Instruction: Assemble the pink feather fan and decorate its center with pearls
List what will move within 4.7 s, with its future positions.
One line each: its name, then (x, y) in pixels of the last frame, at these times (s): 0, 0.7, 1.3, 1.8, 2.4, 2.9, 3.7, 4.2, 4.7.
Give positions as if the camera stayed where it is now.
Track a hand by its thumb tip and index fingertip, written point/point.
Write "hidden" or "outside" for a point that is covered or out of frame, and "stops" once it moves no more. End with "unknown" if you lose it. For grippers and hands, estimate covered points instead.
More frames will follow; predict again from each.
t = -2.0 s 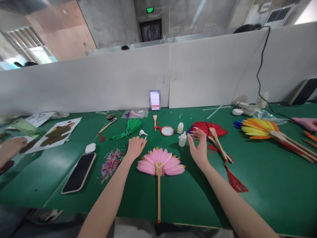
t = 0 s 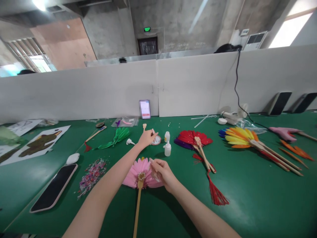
pink tweezers: (153, 135) (154, 135) (136, 134) (113, 129) (107, 129) (116, 136) (121, 152) (124, 150) (121, 151)
left hand: (158, 133)/(155, 138) (159, 134)/(157, 135) (141, 130)/(142, 133) (116, 123)/(119, 127) (117, 123)/(119, 125) (124, 133)/(123, 149) (133, 148)/(126, 150) (133, 145)/(129, 150) (129, 144)/(128, 150)
right hand: (152, 160)/(154, 171) (148, 165)/(149, 169) (152, 151)/(152, 151) (127, 141)/(124, 141) (138, 130)/(132, 140) (139, 130)/(138, 150) (136, 129)/(136, 151) (136, 130)/(137, 152) (136, 130)/(137, 148)

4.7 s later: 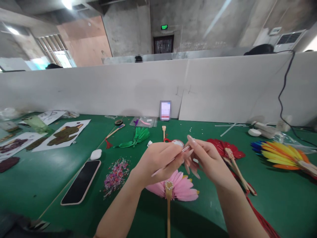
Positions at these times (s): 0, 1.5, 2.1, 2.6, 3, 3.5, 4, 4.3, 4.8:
pink tweezers: (171, 161) (175, 165) (181, 172) (175, 179) (178, 178) (176, 177) (174, 177) (183, 186) (158, 175)
left hand: (182, 155)/(180, 162) (189, 161)/(183, 165) (193, 161)/(191, 170) (201, 174)/(187, 173) (204, 180)/(190, 174) (199, 173)/(190, 177) (197, 167)/(192, 177) (196, 170)/(195, 178) (182, 158)/(180, 168)
right hand: (188, 138)/(187, 160) (192, 141)/(197, 159) (195, 140)/(199, 159) (203, 143)/(203, 168) (204, 149)/(210, 176) (204, 152)/(214, 178) (202, 151)/(211, 174) (202, 149)/(207, 172) (214, 151)/(218, 179)

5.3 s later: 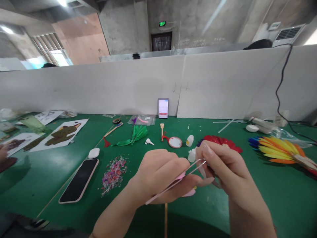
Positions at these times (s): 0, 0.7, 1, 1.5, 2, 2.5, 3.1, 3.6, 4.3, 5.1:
pink tweezers: (176, 181) (179, 180) (173, 178) (177, 180) (177, 180) (176, 183) (177, 183) (172, 177) (177, 181) (170, 175)
left hand: (200, 177)/(186, 175) (211, 187)/(189, 177) (201, 182)/(185, 173) (199, 176)/(187, 172) (199, 175)/(188, 173) (196, 173)/(188, 174) (191, 170)/(188, 177) (184, 160)/(182, 166) (199, 177)/(187, 175) (188, 164)/(183, 176)
right hand: (202, 147)/(207, 172) (200, 145)/(203, 168) (200, 143)/(205, 170) (200, 145)/(207, 169) (200, 142)/(206, 165) (198, 146)/(209, 168) (195, 148)/(205, 169) (202, 147)/(213, 172) (203, 146)/(213, 174) (198, 149)/(198, 167)

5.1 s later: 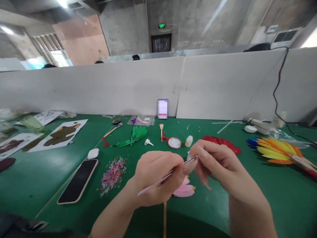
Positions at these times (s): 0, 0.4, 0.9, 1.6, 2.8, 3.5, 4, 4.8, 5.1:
pink tweezers: (168, 175) (170, 177) (170, 175) (170, 176) (167, 177) (169, 175) (167, 175) (174, 178) (175, 179)
left hand: (186, 164)/(181, 175) (183, 162)/(183, 171) (183, 162)/(183, 169) (182, 160)/(182, 170) (185, 158)/(181, 169) (185, 159)/(183, 169) (183, 156)/(180, 167) (190, 165)/(186, 170) (192, 169)/(188, 172)
right hand: (196, 148)/(197, 166) (193, 148)/(192, 162) (192, 149)/(190, 159) (193, 144)/(192, 160) (197, 141)/(194, 160) (197, 142)/(195, 163) (196, 142)/(195, 160) (199, 140)/(199, 161) (198, 144)/(201, 167)

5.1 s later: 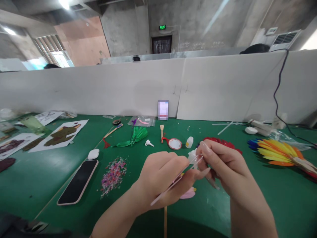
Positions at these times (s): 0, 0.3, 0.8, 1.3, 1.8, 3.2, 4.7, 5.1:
pink tweezers: (177, 180) (179, 183) (178, 182) (177, 185) (175, 183) (169, 178) (171, 166) (163, 168)
left hand: (193, 170)/(189, 173) (191, 169)/(189, 173) (189, 169)/(189, 173) (189, 167)/(188, 175) (191, 172)/(185, 175) (187, 164)/(183, 170) (196, 159)/(185, 171) (182, 155)/(173, 174)
right hand: (200, 145)/(203, 168) (199, 146)/(205, 170) (198, 147)/(203, 170) (196, 149)/(200, 171) (199, 145)/(203, 171) (200, 147)/(207, 174) (199, 151)/(195, 153) (208, 139)/(208, 147)

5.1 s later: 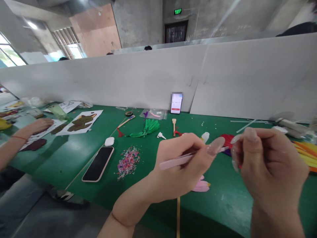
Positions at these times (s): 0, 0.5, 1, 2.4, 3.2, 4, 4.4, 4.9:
pink tweezers: (191, 157) (191, 153) (188, 152) (189, 173) (192, 175) (196, 178) (193, 175) (191, 171)
left hand: (216, 146)/(202, 164) (217, 148)/(198, 162) (215, 146)/(197, 160) (215, 169)/(192, 171) (218, 168)/(196, 172) (220, 169)/(200, 177) (212, 164)/(201, 174) (209, 163)/(196, 174)

